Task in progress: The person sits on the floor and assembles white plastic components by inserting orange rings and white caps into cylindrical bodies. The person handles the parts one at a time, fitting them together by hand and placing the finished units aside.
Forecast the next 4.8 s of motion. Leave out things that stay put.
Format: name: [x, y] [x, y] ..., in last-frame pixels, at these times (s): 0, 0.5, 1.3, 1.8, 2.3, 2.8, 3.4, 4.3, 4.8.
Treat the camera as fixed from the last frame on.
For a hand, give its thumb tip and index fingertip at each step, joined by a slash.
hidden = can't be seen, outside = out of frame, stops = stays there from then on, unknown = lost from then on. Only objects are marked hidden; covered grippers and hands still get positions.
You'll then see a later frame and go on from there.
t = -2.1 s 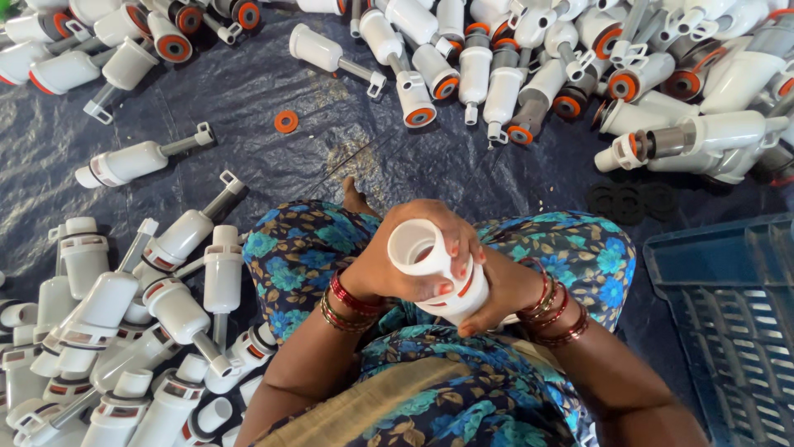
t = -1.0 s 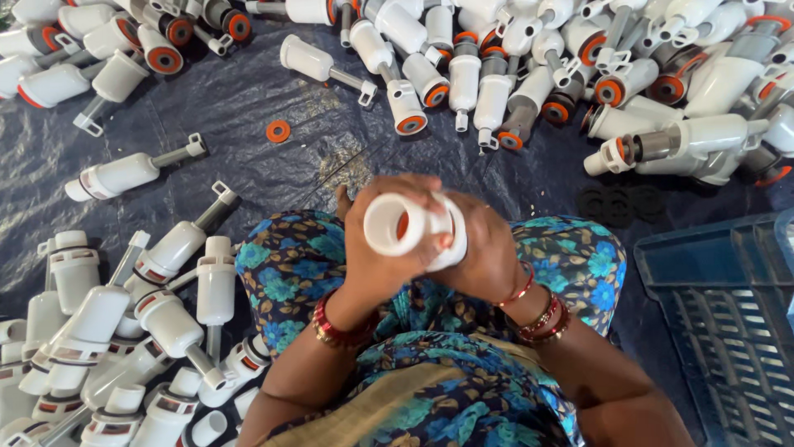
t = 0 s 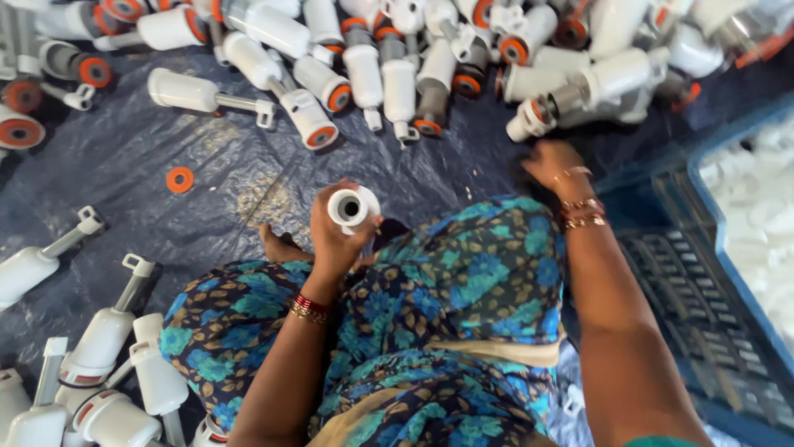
white valve assembly with slotted cap: [352, 209] [367, 202] [375, 196] [364, 194] [369, 186] [7, 313] hidden hidden hidden
black rubber washer: hidden [563, 148] [378, 177] [364, 186] hidden hidden hidden hidden hidden
white and grey cylindrical body with orange ring: [435, 82] [435, 82] [435, 82] [435, 82] [435, 82] [435, 82] [433, 96] [362, 192] [362, 187]
left hand: [381, 215]/[352, 188] [388, 211]/[359, 178] [355, 184]/[366, 171] [344, 192]/[360, 161] [356, 194]/[352, 164] [148, 228]/[56, 248] [359, 219]/[348, 198] [333, 210]/[336, 208] [350, 201]/[349, 186]
right hand: [515, 168]/[533, 159] [565, 144]/[573, 147] [394, 188]/[381, 167] [365, 202]/[370, 167] [369, 201]/[371, 163] [400, 152]/[402, 120] [430, 132]/[429, 113] [777, 211]/[785, 192] [624, 172]/[658, 134]

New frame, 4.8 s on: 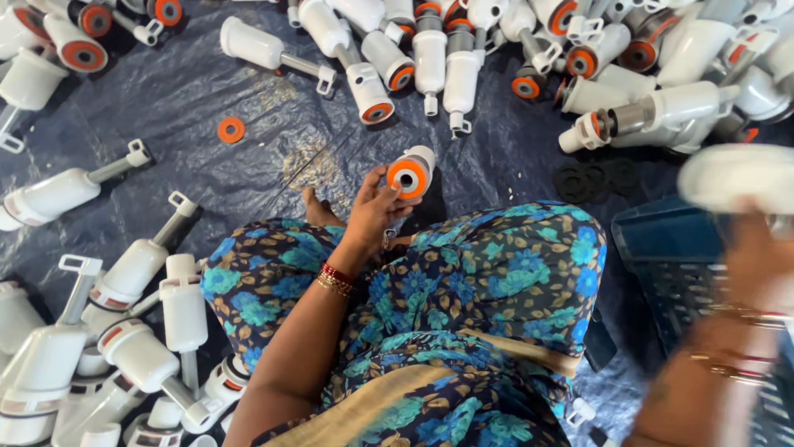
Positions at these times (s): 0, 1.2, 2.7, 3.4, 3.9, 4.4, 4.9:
white and grey cylindrical body with orange ring: [413, 170] [413, 165] [403, 178] [388, 186] [388, 194] [381, 196] [391, 191]
white slotted cap: [738, 180] [424, 216] [419, 238] [404, 250] [386, 261] [376, 259] [384, 260]
left hand: [396, 182]/[395, 168] [415, 208]/[409, 188] [416, 225]/[416, 214] [402, 245]/[399, 222] [378, 253]/[377, 234] [368, 254]/[360, 233] [379, 249]/[378, 234]
right hand: [681, 200]/[723, 167] [438, 207]/[436, 190] [419, 227]/[422, 209] [403, 242]/[405, 221] [379, 258]/[382, 233] stops

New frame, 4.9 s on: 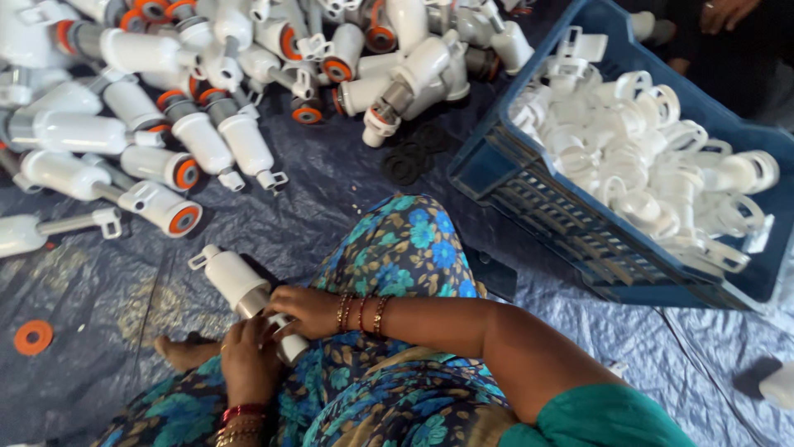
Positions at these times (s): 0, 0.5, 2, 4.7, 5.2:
white slotted cap: [285, 338] [298, 332] [294, 314] [274, 336] [272, 341]
left hand: [273, 333]/[262, 320] [287, 331]/[273, 313] [291, 309]/[270, 304] [264, 331]/[243, 322] [264, 336]/[241, 326]
right hand: [278, 338]/[265, 312] [294, 330]/[283, 309] [315, 273]/[298, 252] unknown

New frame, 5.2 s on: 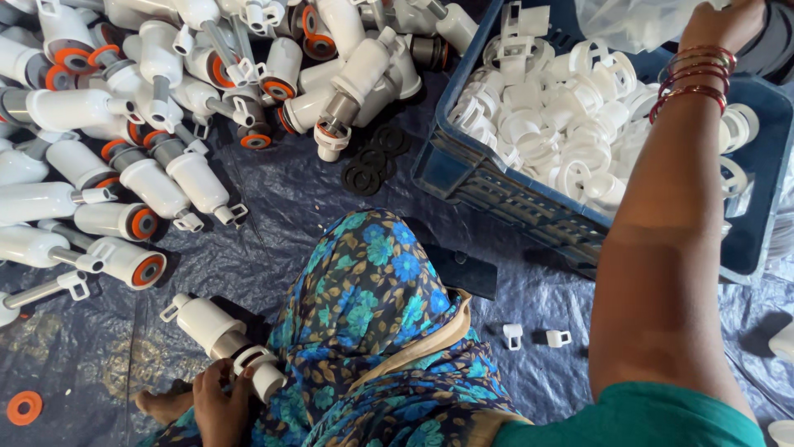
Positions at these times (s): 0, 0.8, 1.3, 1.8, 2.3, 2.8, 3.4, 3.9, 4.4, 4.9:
white and grey cylindrical body with orange ring: [211, 327] [211, 318] [210, 316] [195, 312] [206, 310] [205, 302] [199, 303] stops
white slotted cap: [261, 372] [275, 353] [280, 346] [265, 344] [278, 347] [263, 330] [254, 327] [249, 327] stops
left hand: [250, 369]/[227, 363] [268, 352]/[247, 344] [268, 348]/[252, 338] [257, 347]/[238, 333] [270, 350]/[251, 334] [275, 343]/[233, 323] [282, 344]/[223, 318] [278, 343]/[219, 319] [271, 338]/[221, 318] [266, 335]/[221, 317]

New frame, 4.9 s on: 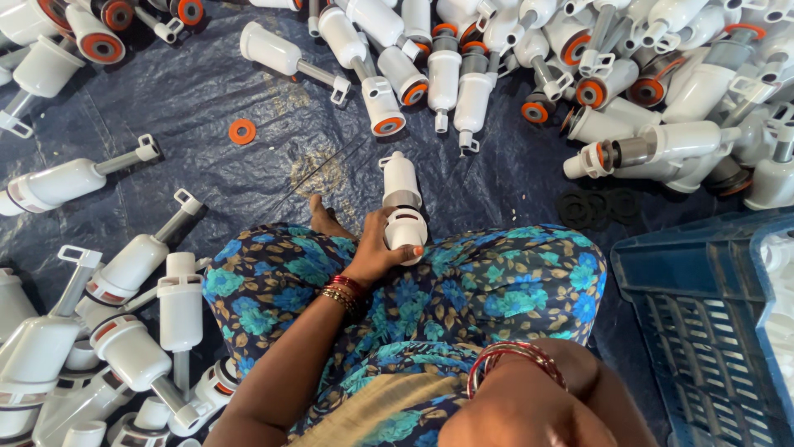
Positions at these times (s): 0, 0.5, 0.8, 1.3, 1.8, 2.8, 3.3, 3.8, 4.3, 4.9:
white and grey cylindrical body with orange ring: [401, 184] [391, 177] stops
white slotted cap: [404, 233] [393, 219] stops
left hand: [420, 253]/[394, 209] [410, 232]/[379, 200] [411, 232]/[378, 198] [412, 234]/[380, 200] stops
right hand: outside/[551, 446] [420, 311]/[413, 268] [430, 320]/[420, 305] [425, 324]/[429, 300] [409, 320]/[414, 294] [412, 316]/[413, 298] [413, 313]/[415, 297] [414, 313]/[415, 294] [412, 312]/[415, 292] [613, 256]/[612, 234]

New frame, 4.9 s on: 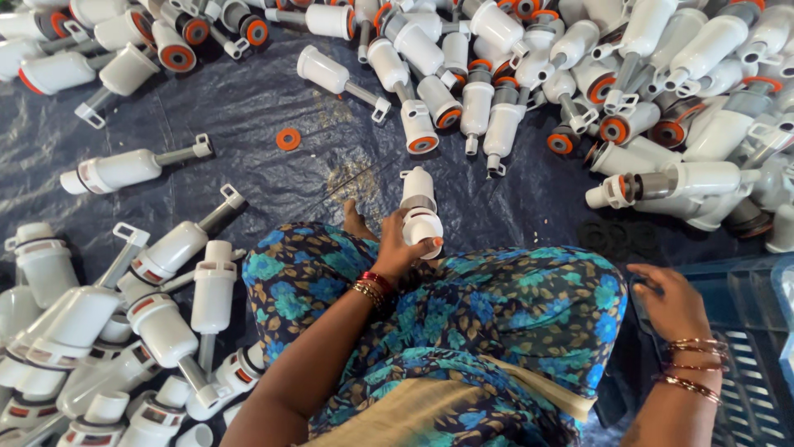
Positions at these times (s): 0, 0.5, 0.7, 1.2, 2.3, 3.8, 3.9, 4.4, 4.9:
white and grey cylindrical body with orange ring: [418, 191] [416, 191] [416, 190] [414, 193] [435, 215] [454, 215] [455, 211] [454, 207] [432, 189]
white slotted cap: [423, 231] [421, 229] [419, 227] [419, 222] [425, 229] [415, 209] [412, 207] [428, 216] [434, 220]
left hand: [439, 243]/[414, 214] [436, 237]/[409, 206] [436, 233]/[405, 201] [435, 226]/[408, 194] [426, 230]/[420, 202] [387, 188]/[418, 189] [380, 188]/[414, 191] [417, 217]/[429, 196] [442, 234]/[422, 196]
right hand: [633, 287]/[632, 266] [623, 294]/[622, 277] [622, 289]/[625, 276] [631, 302]/[632, 296] [654, 361]/[665, 356] [450, 237]/[452, 190] [451, 235]/[455, 189] [454, 235]/[455, 185] [445, 234]/[454, 201]

